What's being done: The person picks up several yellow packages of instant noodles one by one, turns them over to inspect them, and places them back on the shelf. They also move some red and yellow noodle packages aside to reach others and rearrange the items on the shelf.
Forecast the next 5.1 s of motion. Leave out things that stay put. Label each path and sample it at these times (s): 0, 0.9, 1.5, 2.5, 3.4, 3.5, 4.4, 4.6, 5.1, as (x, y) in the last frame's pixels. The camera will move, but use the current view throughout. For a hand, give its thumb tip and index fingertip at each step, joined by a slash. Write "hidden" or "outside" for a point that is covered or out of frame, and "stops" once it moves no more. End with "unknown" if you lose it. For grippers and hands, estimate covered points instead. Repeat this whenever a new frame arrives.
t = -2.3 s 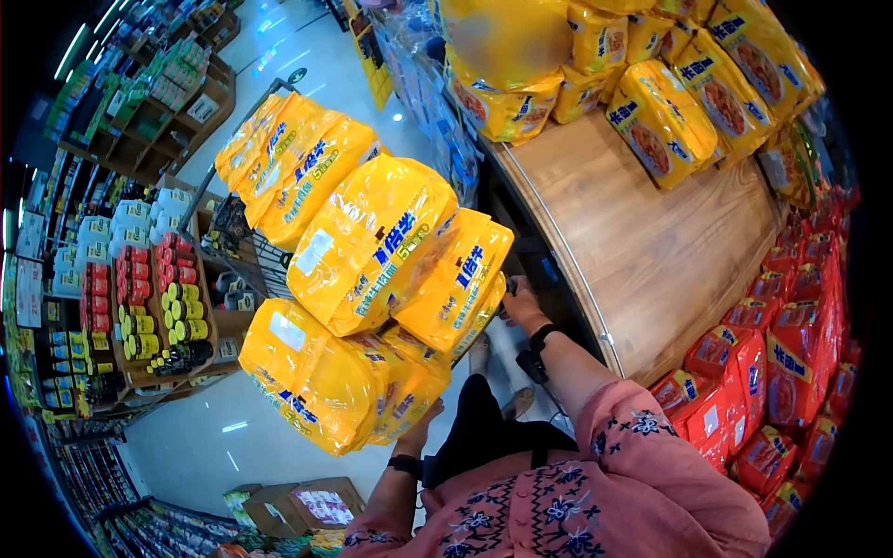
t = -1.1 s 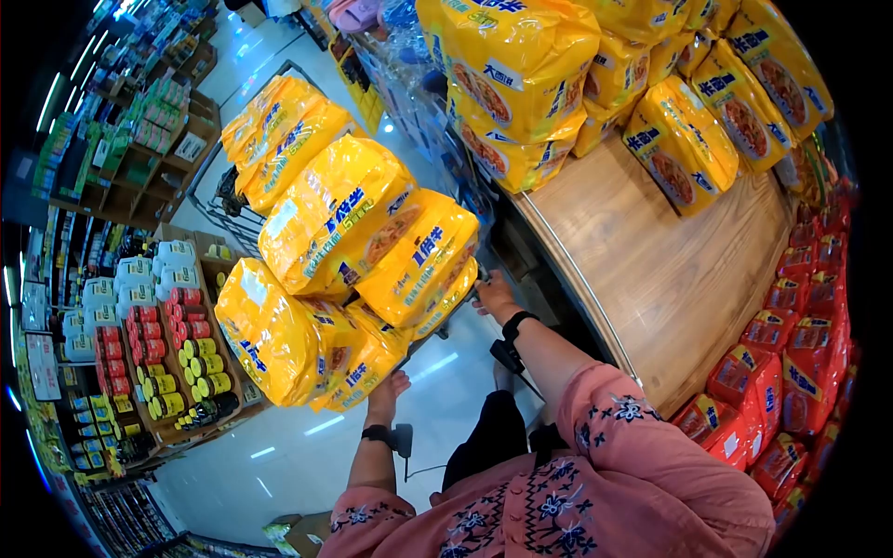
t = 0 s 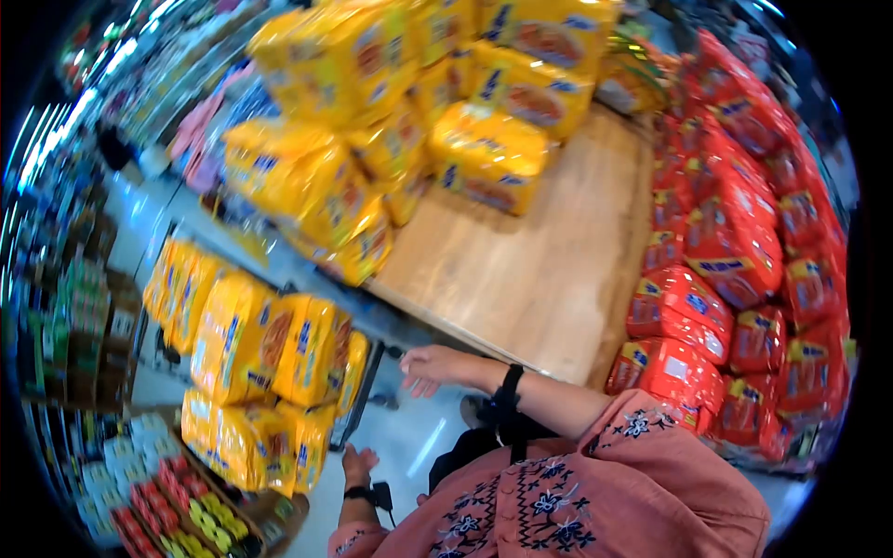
yellow instant noodle multipack: (488, 156) (488, 156) (488, 156) (495, 164) (537, 234) (537, 235) (531, 216) stops
left hand: (347, 442)/(358, 445) (582, 182)/(579, 187) (458, 145)/(434, 130) (469, 171)/(453, 158) (499, 190)/(499, 201) (494, 188)/(495, 204) (481, 180)/(495, 190) (484, 177)/(494, 189) (493, 165)/(483, 166)
right hand: (406, 367)/(404, 371) (611, 239)/(596, 234) (555, 192)/(551, 195) (538, 192)/(542, 181) (594, 226)/(582, 245) (596, 227)/(583, 246) (577, 256)/(574, 234) (583, 253)/(580, 233) (591, 222)/(584, 234)

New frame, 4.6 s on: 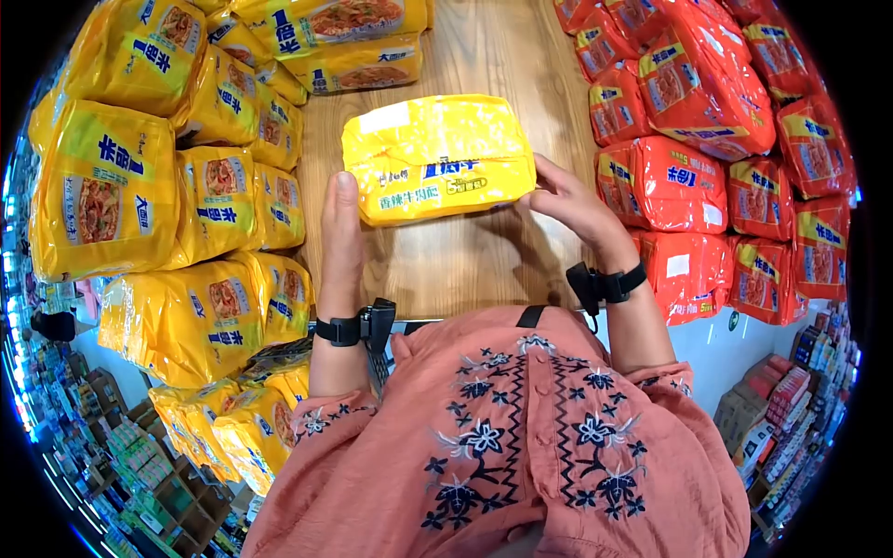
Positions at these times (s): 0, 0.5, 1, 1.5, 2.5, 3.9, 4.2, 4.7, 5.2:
yellow instant noodle multipack: (438, 158) (435, 153) (436, 155) (434, 155) (436, 157) (442, 164) (446, 168) (468, 170) (490, 162)
left hand: (344, 174)/(369, 162) (347, 144)/(339, 142) (359, 142)/(350, 137) (360, 145)/(350, 137) (358, 145)/(352, 138) (368, 211)/(375, 220) (370, 201)/(373, 210) (395, 149)/(403, 145) (377, 183)/(369, 165)
right hand: (525, 193)/(507, 156) (517, 142)/(514, 152) (513, 141)/(510, 150) (514, 138)/(506, 97) (514, 140)/(498, 103) (524, 161)/(508, 115) (533, 181)/(522, 137) (536, 237)/(520, 209) (571, 186)/(583, 150)

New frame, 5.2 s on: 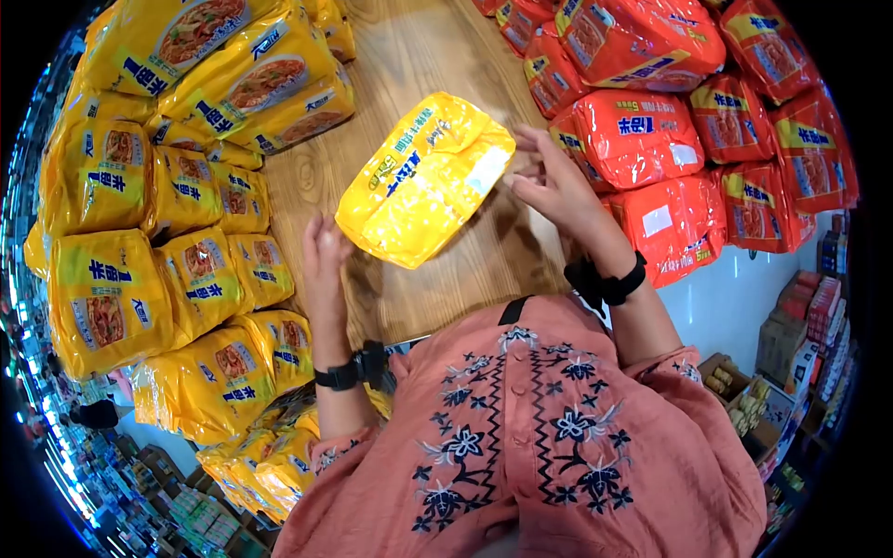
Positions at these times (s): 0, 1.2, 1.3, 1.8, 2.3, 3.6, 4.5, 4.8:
yellow instant noodle multipack: (424, 179) (408, 152) (415, 133) (438, 74) (412, 4) outside outside outside
left hand: (327, 231)/(322, 212) (320, 166)/(341, 150) (331, 153)/(350, 133) (386, 95)/(378, 86) (367, 56)/(359, 61) (381, 122)/(383, 125) (361, 142)/(362, 141) (307, 154)/(312, 148)
right hand: (511, 176)/(517, 135) (466, 146)/(480, 116) (479, 136)/(489, 109) (467, 118)/(483, 105) (405, 26)/(405, 42) outside outside/(360, 5) outside

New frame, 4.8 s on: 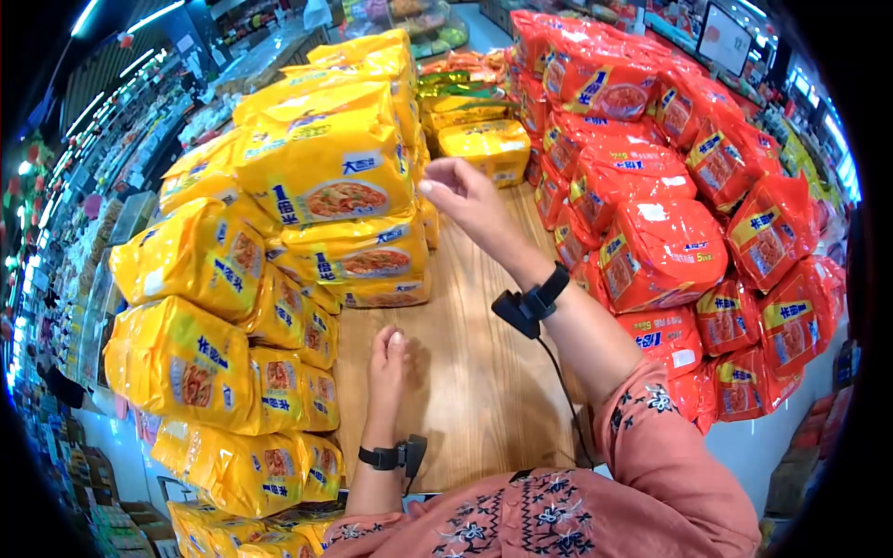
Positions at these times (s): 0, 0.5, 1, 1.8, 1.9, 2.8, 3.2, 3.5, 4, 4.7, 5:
yellow instant noodle multipack: (326, 160) (326, 163) (460, 299) (476, 371) (476, 371) (477, 356) (478, 358) (478, 351) (438, 359) (476, 375) (465, 380)
left hand: (398, 335)/(397, 326) (394, 363)/(398, 352) (348, 344)/(380, 313) (408, 377)/(430, 377) (405, 379)/(426, 378) (420, 352)/(434, 358) (420, 354)/(438, 362) (418, 357)/(432, 357) unknown
right hand: (424, 186)/(427, 178) (385, 148)/(398, 149) (563, 282)/(565, 293) (537, 342)/(535, 353) (542, 346)/(534, 355) (540, 336)/(520, 349) (540, 337)/(523, 345) (544, 335)/(527, 343) (485, 424)/(487, 394) (523, 366)/(506, 345) (501, 370)/(508, 345)

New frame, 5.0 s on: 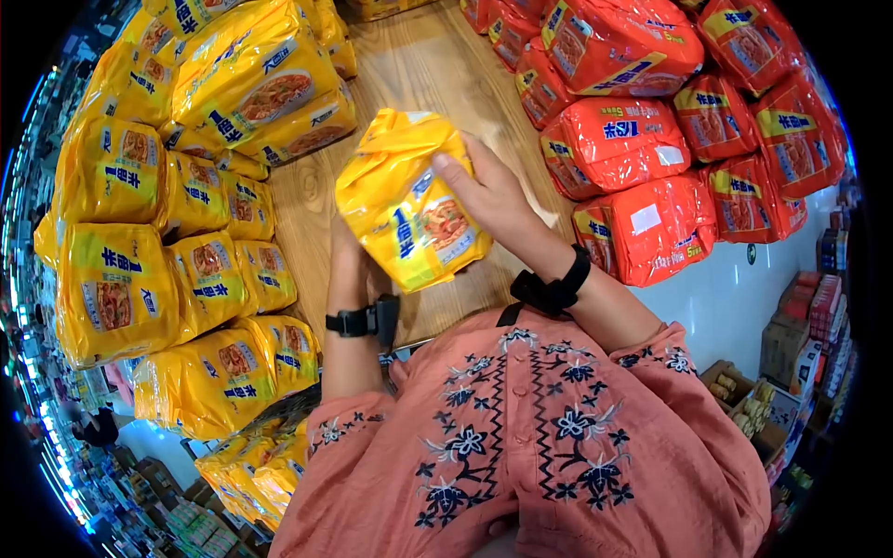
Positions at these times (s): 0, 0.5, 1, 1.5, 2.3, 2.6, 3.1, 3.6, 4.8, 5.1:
yellow instant noodle multipack: (412, 199) (359, 222) (348, 214) (361, 196) (363, 189) (371, 197) (380, 213) stops
right hand: (438, 162)/(444, 137) (411, 144)/(417, 152) (410, 147)/(399, 171) (454, 138)/(428, 155) (452, 147)/(435, 156) (462, 175)/(452, 183) (466, 195)/(463, 205) (453, 197)/(466, 207) (454, 201)/(464, 208) unknown

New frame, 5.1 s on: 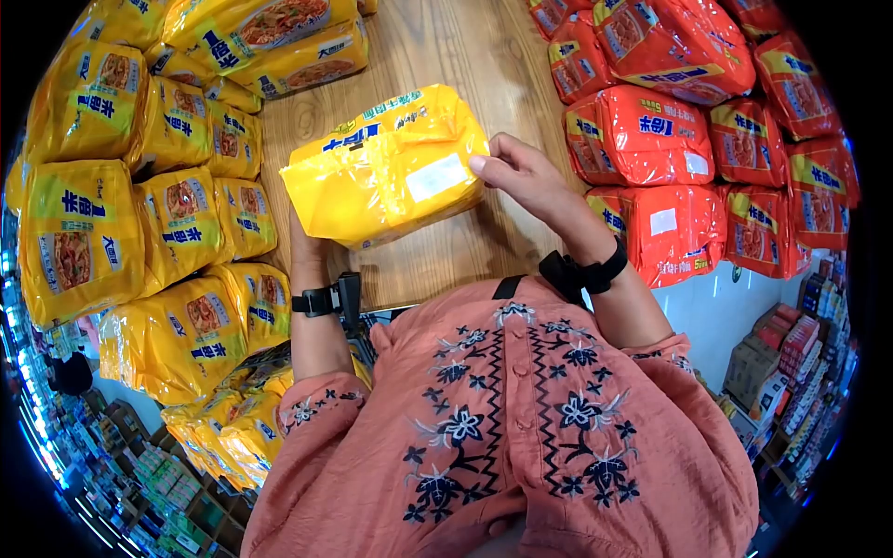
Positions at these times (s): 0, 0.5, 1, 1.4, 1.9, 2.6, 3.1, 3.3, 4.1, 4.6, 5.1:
yellow instant noodle multipack: (386, 165) (386, 163) (385, 164) (386, 165) (383, 164) (398, 143) (461, 103) (495, 81) (487, 68) (471, 61) (501, 53)
left hand: (324, 184)/(321, 166) (322, 187)/(320, 166) (321, 185)/(320, 165) (319, 187)/(318, 167) (316, 189)/(315, 168) (334, 188)/(344, 165) (495, 192)/(469, 154) (479, 171)/(473, 158) (417, 64)/(412, 71) (398, 45)/(385, 56) (459, 52)/(449, 19)

